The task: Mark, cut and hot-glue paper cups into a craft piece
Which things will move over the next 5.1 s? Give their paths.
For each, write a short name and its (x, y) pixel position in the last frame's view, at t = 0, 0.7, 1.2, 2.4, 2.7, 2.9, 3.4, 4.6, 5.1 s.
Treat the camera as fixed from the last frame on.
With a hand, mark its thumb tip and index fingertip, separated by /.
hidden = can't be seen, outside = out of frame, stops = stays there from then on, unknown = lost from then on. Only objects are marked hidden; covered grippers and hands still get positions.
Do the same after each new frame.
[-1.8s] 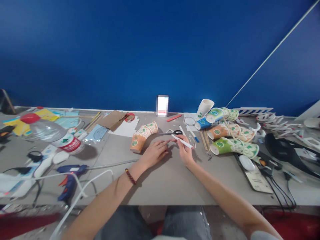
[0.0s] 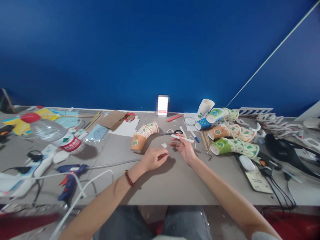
white marker pen: (183, 139) (180, 143) (176, 142) stops
left hand: (167, 155)/(167, 158) (163, 159)/(170, 157) (161, 155)/(167, 150) stops
right hand: (179, 137)/(177, 136) (174, 141)/(171, 141) (171, 142)/(173, 143) (171, 144)/(172, 146) stops

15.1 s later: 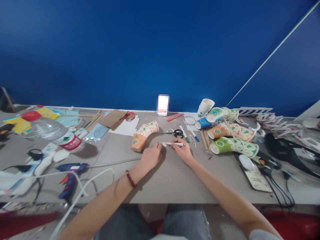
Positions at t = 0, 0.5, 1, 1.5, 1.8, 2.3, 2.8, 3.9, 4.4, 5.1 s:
white marker pen: (174, 143) (175, 144) (175, 145) (176, 144) (176, 145) (176, 143) (176, 141) (174, 145) (174, 148) (189, 134)
left hand: (159, 152)/(161, 147) (160, 151)/(162, 146) (160, 152)/(162, 146) (159, 152)/(163, 146) (160, 152)/(163, 146) (160, 150)/(162, 147) (157, 145)/(159, 133) (163, 151)/(170, 141) (163, 157)/(175, 153) (170, 166)/(177, 163)
right hand: (173, 144)/(172, 145) (173, 144)/(172, 145) (173, 145)/(172, 146) (174, 145)/(173, 146) (174, 145)/(173, 146) (174, 143)/(174, 144) (174, 140)/(176, 142) (170, 144)/(172, 147) (171, 147)/(171, 150) (181, 133)/(183, 136)

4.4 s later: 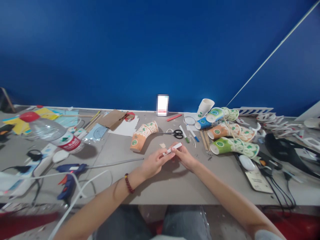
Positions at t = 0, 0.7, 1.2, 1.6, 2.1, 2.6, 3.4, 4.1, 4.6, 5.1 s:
white marker pen: (173, 149) (188, 134) (178, 139) (177, 141) (177, 142) (177, 141) (173, 140) stops
blue hot glue gun: (71, 176) (71, 176) (71, 176) (71, 176) (72, 175) (89, 168) (113, 157) (117, 159) (122, 155) (158, 142)
left hand: (162, 157)/(174, 154) (170, 167)/(176, 164) (164, 177)/(168, 165) (115, 167)/(111, 160) (83, 182)/(70, 184) unknown
right hand: (170, 148)/(170, 151) (181, 134)/(182, 136) (177, 139)/(176, 133) (176, 141)/(174, 135) (176, 141)/(174, 136) (176, 141)/(174, 136) (167, 152)/(163, 149) (114, 168)/(109, 170) (114, 163)/(115, 163) (158, 148)/(155, 149)

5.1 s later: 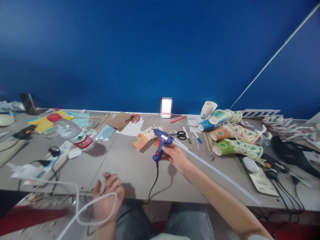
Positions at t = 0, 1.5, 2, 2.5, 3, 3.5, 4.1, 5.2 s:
blue hot glue gun: (162, 141) (182, 140) (181, 143) (181, 143) (182, 143) (186, 143) (184, 147) (181, 148)
left hand: (100, 182)/(106, 175) (165, 145)/(166, 143) (167, 149)/(166, 149) (167, 149)/(168, 150) (167, 145)/(167, 149) (168, 141)/(165, 143) (167, 139)/(165, 142) (168, 140)/(167, 144)
right hand: (162, 147)/(159, 148) (182, 146)/(181, 146) (181, 148)/(179, 149) (182, 150)/(179, 150) (181, 148)/(180, 151) (181, 148)/(183, 154) (179, 151)/(181, 154) (175, 151)/(177, 155)

